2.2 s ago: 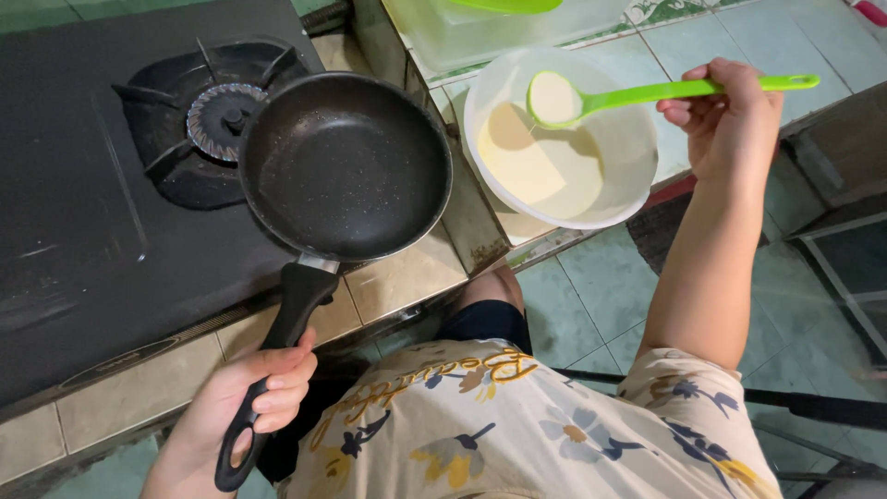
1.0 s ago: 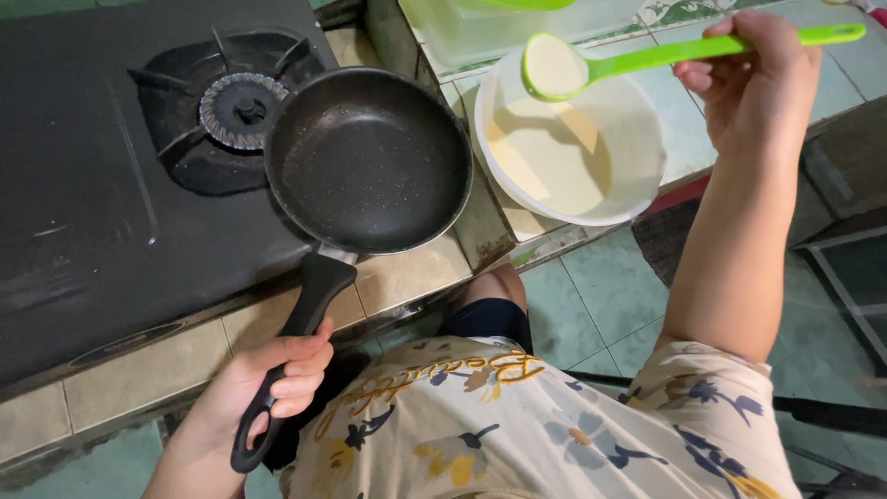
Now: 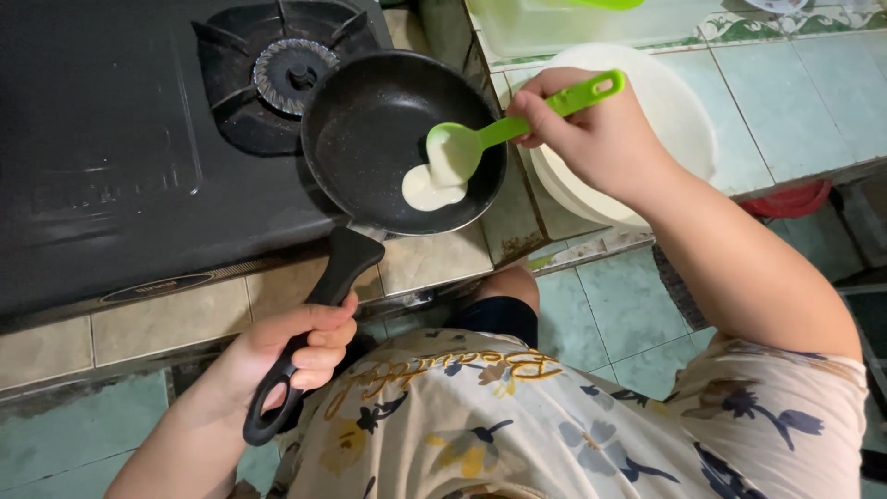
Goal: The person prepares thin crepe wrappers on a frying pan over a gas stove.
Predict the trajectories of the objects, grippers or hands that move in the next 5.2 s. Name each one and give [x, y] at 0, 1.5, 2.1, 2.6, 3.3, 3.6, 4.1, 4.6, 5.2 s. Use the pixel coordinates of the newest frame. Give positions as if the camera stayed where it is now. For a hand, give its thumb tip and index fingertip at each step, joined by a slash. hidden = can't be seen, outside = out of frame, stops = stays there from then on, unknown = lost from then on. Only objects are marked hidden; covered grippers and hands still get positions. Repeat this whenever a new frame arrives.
black frying pan: [403, 144] [412, 115] [408, 97] [401, 102] [388, 116] [391, 120] [398, 120] stops
green plastic ladle: [510, 128] [512, 118] [514, 118] [514, 125] [504, 131] [506, 128] [510, 115] [515, 112] [540, 67]
left hand: [336, 312]/[348, 309] [336, 303]/[341, 299] [347, 319]/[352, 307] [341, 313]/[347, 307] [328, 305]/[335, 303] [331, 295]/[334, 296] [335, 282]/[335, 293] [340, 275]/[338, 283] [342, 276]/[339, 283]
right hand: [523, 101]/[519, 112] [525, 147]/[521, 131] [534, 147]/[530, 128] [533, 151]/[529, 135] [519, 160]/[516, 143] [520, 154]/[518, 139] [525, 130]/[527, 124] [529, 129]/[534, 121] [586, 29]/[574, 41]

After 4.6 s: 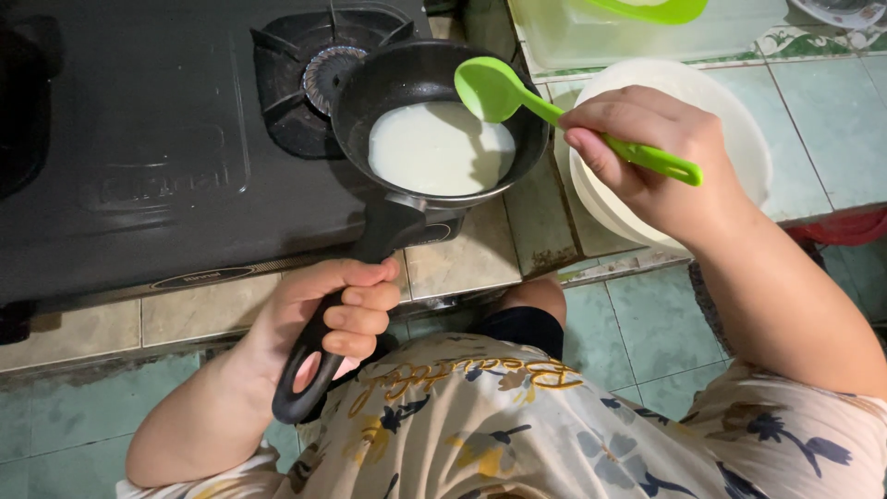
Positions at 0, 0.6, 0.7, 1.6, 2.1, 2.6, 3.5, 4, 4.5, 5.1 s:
black frying pan: [439, 123] [442, 125] [440, 126] [341, 49] [337, 46] [340, 51] [334, 48] stops
green plastic ladle: [557, 118] [586, 74] [591, 68] [783, 197] [763, 211] [745, 231] [742, 248] stops
left hand: [374, 268]/[372, 275] [376, 269]/[373, 276] [374, 268]/[372, 275] [335, 203]/[327, 211] [335, 183]/[323, 193] [338, 184]/[327, 195] [339, 183]/[344, 183] stops
right hand: [571, 135]/[576, 128] [636, 38]/[622, 49] [658, 27]/[635, 41] [869, 201]/[837, 205] [826, 197]/[812, 188] [800, 228]/[823, 203] [805, 250]/[807, 238] [811, 248]/[807, 240] [807, 250]/[808, 240] [805, 257]/[810, 245]

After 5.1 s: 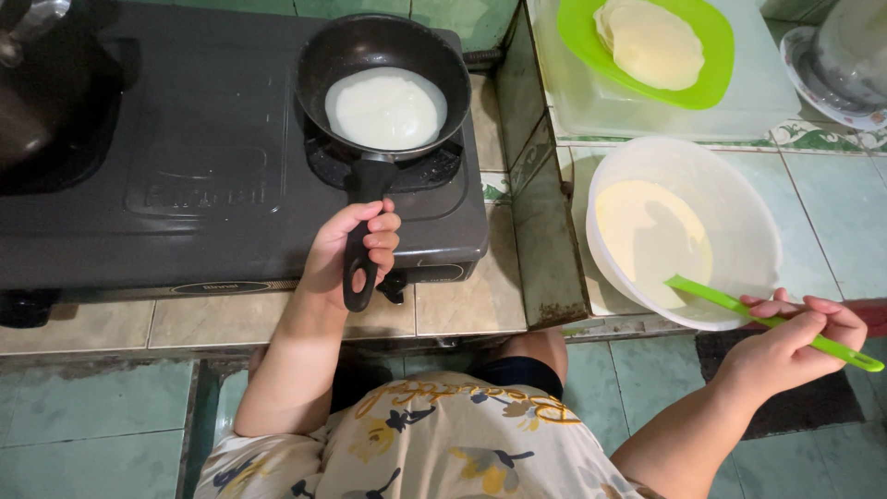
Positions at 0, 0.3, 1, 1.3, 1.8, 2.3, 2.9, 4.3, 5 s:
black frying pan: [384, 89] [384, 89] [384, 89] [383, 90] [383, 91] [382, 91] [382, 91] [385, 97] [416, 107]
left hand: [374, 205]/[383, 207] [374, 205]/[383, 208] [374, 205]/[383, 207] [373, 205]/[384, 208] [373, 207]/[384, 208] [373, 206]/[384, 209] [374, 207]/[384, 208] [369, 216]/[381, 218] [357, 234]/[367, 235]
right hand: [809, 322]/[814, 311] [810, 322]/[813, 311] [811, 323]/[813, 312] [811, 322]/[812, 312] [809, 322]/[814, 312] [809, 323]/[813, 313] [810, 322]/[814, 312] [806, 307]/[805, 299] [804, 319]/[797, 305]

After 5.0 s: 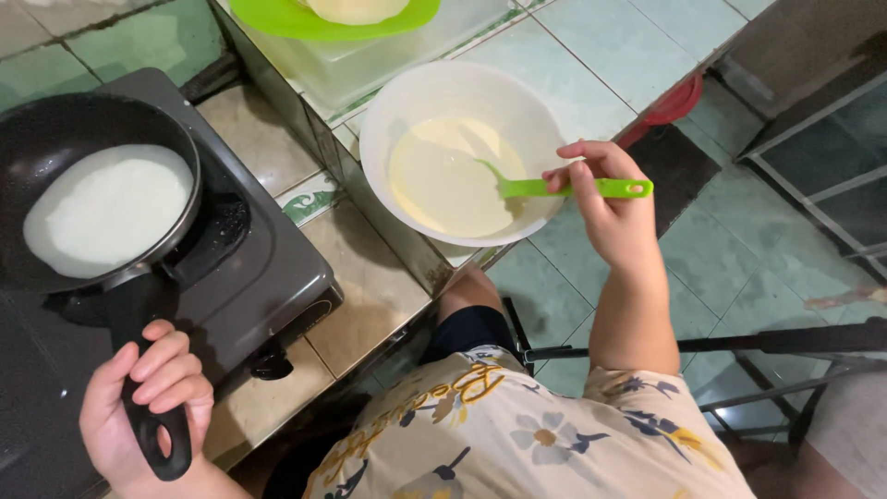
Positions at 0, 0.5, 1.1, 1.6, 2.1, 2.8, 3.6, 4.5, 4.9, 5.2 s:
green plastic ladle: [547, 187] [516, 161] [523, 218] [509, 169] [531, 188] [488, 206] [503, 162] [528, 219] [504, 164] [508, 165]
right hand: [578, 161]/[567, 152] [528, 169]/[523, 157] [546, 246]/[542, 232] [518, 194]/[516, 179] [542, 214]/[539, 198] [505, 240]/[501, 228] [500, 177]/[491, 154] [552, 239]/[544, 234] [524, 185]/[512, 171] [524, 189]/[513, 173]

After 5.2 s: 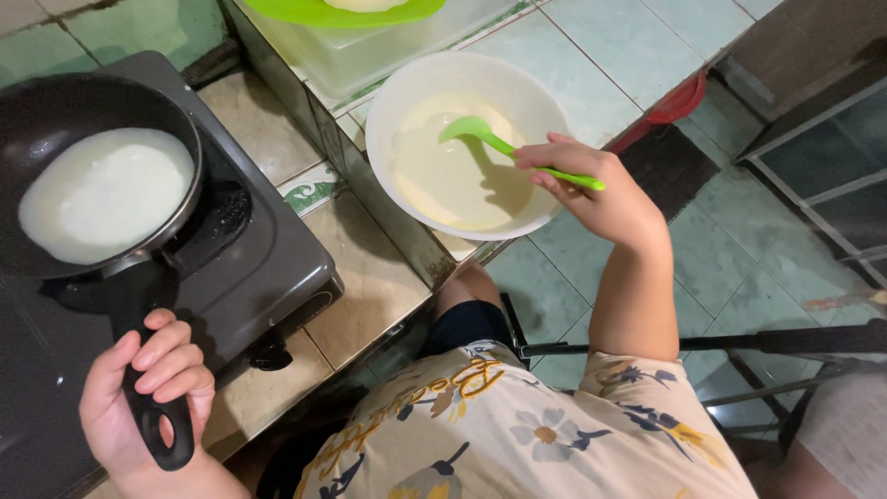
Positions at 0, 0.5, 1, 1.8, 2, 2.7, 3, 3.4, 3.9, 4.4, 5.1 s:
green plastic ladle: [517, 154] [550, 205] [551, 205] [501, 180] [522, 207] [506, 179] [500, 159] [512, 201] [539, 215] [499, 163] [538, 216]
right hand: [532, 179]/[521, 162] [571, 223]/[559, 211] [571, 230]/[557, 218] [524, 199]/[508, 183] [544, 231]/[529, 216] [520, 204]/[509, 190] [515, 183]/[503, 170] [528, 226]/[514, 206] [553, 242]/[541, 226] [514, 184]/[501, 172] [552, 244]/[541, 224]

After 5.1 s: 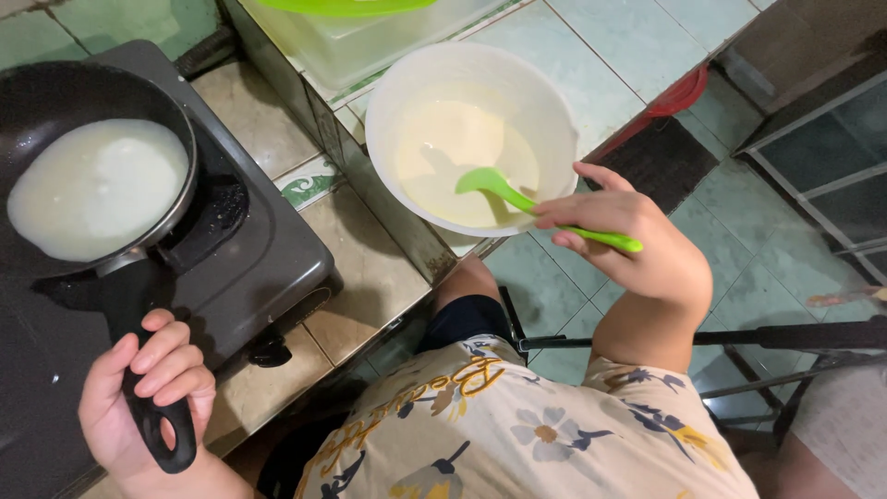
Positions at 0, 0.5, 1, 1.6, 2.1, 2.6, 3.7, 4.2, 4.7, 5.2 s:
green plastic ladle: [541, 211] [538, 204] [510, 148] [555, 187] [518, 199] [517, 152] [544, 160] [498, 170] [548, 214] [491, 182]
right hand: [555, 239]/[543, 219] [554, 232]/[541, 216] [528, 172]/[515, 161] [575, 210]/[563, 196] [544, 224]/[526, 209] [532, 178]/[521, 159] [560, 183]/[549, 170] [518, 196]/[503, 180] [566, 240]/[553, 228] [507, 208]/[494, 193]

